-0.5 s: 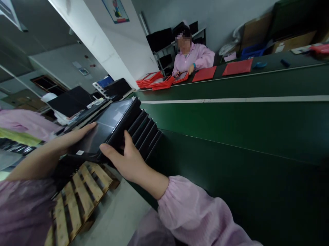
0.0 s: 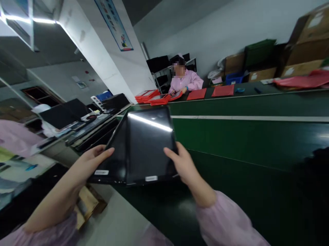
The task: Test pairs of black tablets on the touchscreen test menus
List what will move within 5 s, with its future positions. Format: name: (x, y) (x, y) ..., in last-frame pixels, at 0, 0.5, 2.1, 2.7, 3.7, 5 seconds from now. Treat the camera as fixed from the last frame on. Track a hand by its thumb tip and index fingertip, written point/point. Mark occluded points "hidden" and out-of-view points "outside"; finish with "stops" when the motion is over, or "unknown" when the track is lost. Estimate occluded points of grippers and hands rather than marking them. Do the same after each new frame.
black tablet with white label: (150, 145) (246, 224) (216, 195) (210, 181) (210, 164) (215, 172)
black tablet with white label: (114, 156) hidden (177, 177) (176, 171) (179, 166) (178, 169)
right hand: (162, 148)/(165, 143) (266, 230)/(262, 225) unknown

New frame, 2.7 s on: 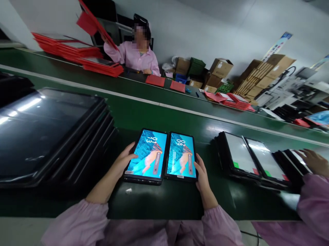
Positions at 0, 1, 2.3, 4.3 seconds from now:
black tablet with white label: (181, 156) (181, 144) (180, 150) hidden
left hand: (138, 153)/(136, 141) (148, 142)/(136, 132) (136, 142)/(131, 140) unknown
right hand: (193, 161)/(193, 154) (201, 140)/(196, 146) (187, 145)/(192, 143) unknown

